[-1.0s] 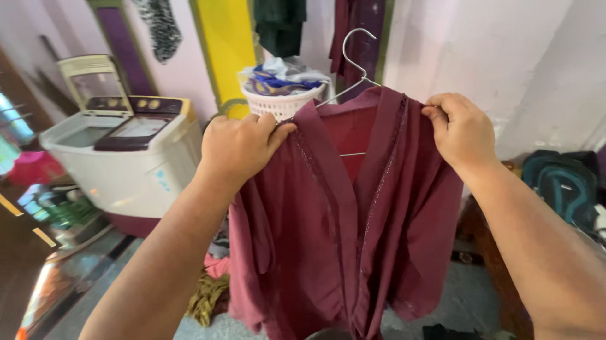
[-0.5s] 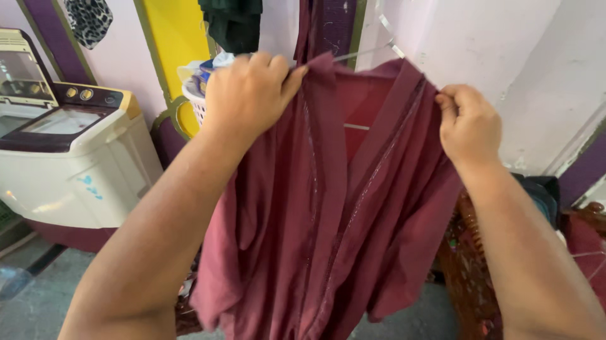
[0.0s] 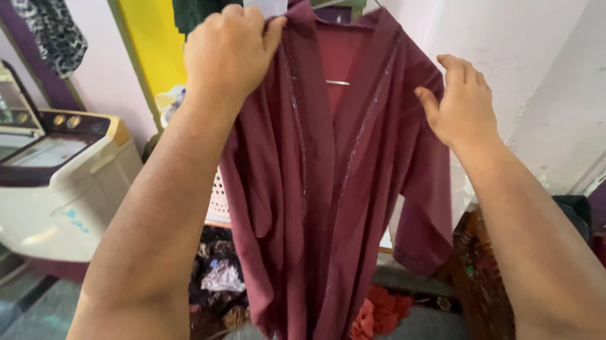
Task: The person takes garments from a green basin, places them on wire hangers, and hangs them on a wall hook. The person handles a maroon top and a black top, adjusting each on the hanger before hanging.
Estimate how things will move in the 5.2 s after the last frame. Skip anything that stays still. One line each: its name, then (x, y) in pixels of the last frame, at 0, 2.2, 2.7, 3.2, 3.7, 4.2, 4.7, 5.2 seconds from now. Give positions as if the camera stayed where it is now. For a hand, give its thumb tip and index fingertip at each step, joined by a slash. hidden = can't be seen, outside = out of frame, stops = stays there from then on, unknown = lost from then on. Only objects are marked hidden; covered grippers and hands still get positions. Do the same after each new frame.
maroon top: (327, 175) hidden hidden (330, 93) (317, 96) stops
wire hanger: (346, 38) hidden hidden outside hidden hidden hidden hidden
right hand: (419, 89)/(443, 59) (405, 79)/(412, 63) (391, 73)/(397, 58) (387, 75)/(392, 60) (400, 111)/(406, 93) (424, 166)/(439, 151) (498, 280)/(533, 272) outside

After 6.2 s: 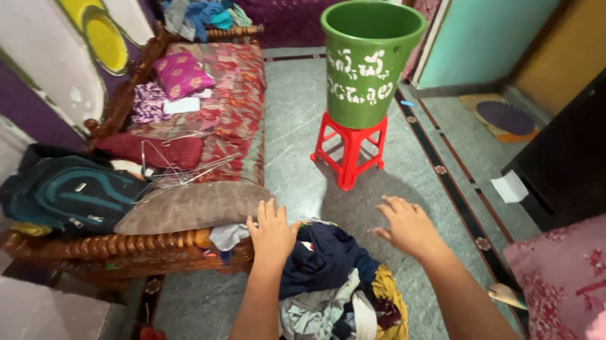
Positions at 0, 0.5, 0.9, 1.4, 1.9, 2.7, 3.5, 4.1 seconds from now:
left hand: (300, 225)/(282, 209) (392, 170)/(375, 152) (460, 134)/(443, 116) (421, 92)/(405, 80) (396, 58)/(380, 51) (348, 35)/(333, 28) (317, 27)/(306, 22) (316, 29)/(306, 29)
right hand: (376, 232)/(380, 206) (478, 179)/(484, 158) (525, 147)/(529, 126) (476, 92)/(476, 74) (444, 48)/(443, 34) (385, 18)/(382, 7) (360, 32)/(359, 28) (366, 16)/(360, 15)

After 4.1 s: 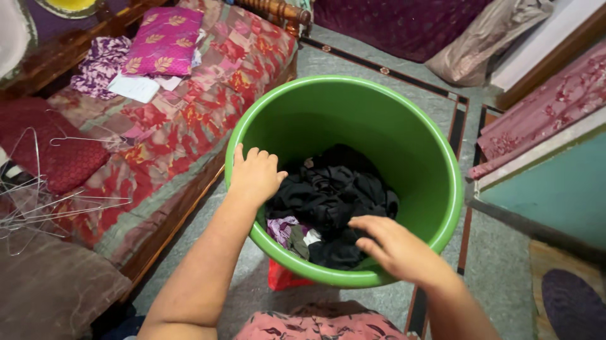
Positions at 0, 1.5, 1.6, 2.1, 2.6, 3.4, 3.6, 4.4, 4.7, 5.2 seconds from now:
black top: (336, 198) (337, 213) (336, 211) (332, 206) (329, 209) (321, 188) (325, 191) (334, 193) (326, 188) (304, 193)
left hand: (284, 175)/(270, 163) (281, 183)/(268, 176) (281, 182)/(268, 175) (280, 178)/(267, 172) (276, 180)/(262, 177) (273, 178)/(266, 162) (274, 180)/(267, 164) (338, 157)/(327, 126) (300, 129)/(295, 123) (239, 106)/(241, 93)
right hand: (360, 241)/(356, 220) (356, 176)/(351, 174) (353, 173)/(351, 175) (355, 222)/(360, 209) (334, 175)/(324, 161) (323, 109)/(311, 117) (335, 106)/(319, 113) (342, 97)/(328, 94) (343, 85)/(327, 92) (300, 168)/(300, 158)

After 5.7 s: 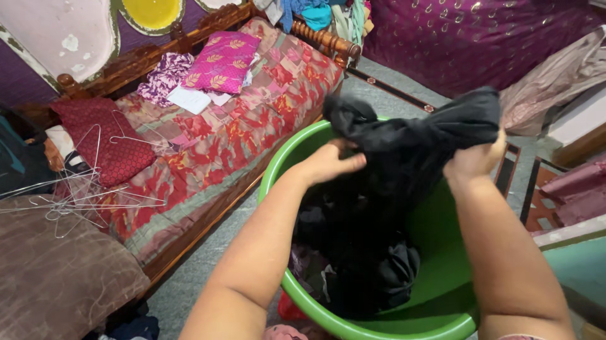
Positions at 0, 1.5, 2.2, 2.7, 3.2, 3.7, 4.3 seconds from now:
black top: (379, 189) (340, 211) stops
left hand: (361, 158)/(351, 140) (102, 332)/(95, 331) (69, 281)/(57, 284) (72, 246)/(60, 252) (27, 247)/(25, 250) (35, 239)/(31, 249) (59, 260)/(56, 271)
right hand: (489, 113)/(468, 105) (216, 235)/(195, 212) (166, 198)/(169, 195) (123, 181)/(129, 185) (101, 201)/(106, 203) (91, 190)/(97, 191) (95, 188)/(94, 185)

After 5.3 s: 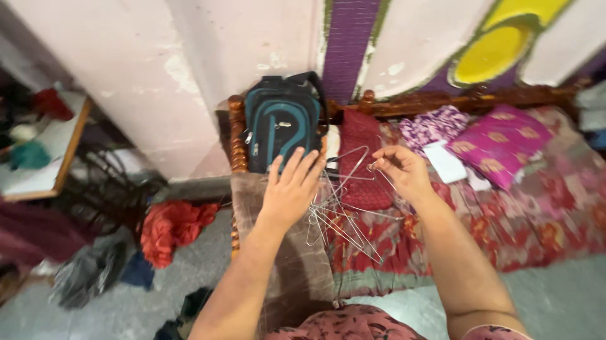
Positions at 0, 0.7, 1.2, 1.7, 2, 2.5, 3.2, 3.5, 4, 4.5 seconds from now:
wire hanger: (365, 194) (415, 222) outside outside outside outside outside outside outside outside
left hand: (317, 183)/(317, 164) (384, 194)/(389, 188) outside outside outside outside outside outside outside outside
right hand: (380, 162)/(377, 157) (435, 233)/(442, 212) outside outside outside outside outside outside outside outside

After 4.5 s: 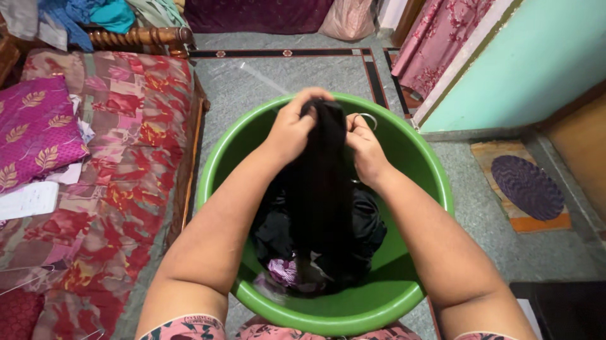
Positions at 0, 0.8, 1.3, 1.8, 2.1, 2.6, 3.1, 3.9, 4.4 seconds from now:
black top: (320, 198) (332, 202) (320, 198) (309, 188) (303, 184) (321, 207) (306, 177) (317, 192) (322, 195)
wire hanger: (327, 118) (377, 97) (378, 93) (338, 116) (372, 141) (363, 101) (342, 115) (374, 176) (382, 133)
left hand: (316, 111)/(326, 97) (327, 185)/(307, 171) (310, 141)/(315, 142) (300, 89)/(307, 88) (291, 97)/(276, 96) (325, 157)/(318, 156) (247, 65)/(254, 62) (316, 139)/(290, 134) (307, 115)/(313, 116)
right hand: (339, 129)/(345, 130) (399, 107)/(412, 108) (393, 109)/(407, 104) (326, 151)/(354, 126) (363, 120)/(381, 115) (365, 108)/(387, 105) (334, 137)/(359, 111) (352, 125)/(354, 127) (397, 105)/(398, 103)

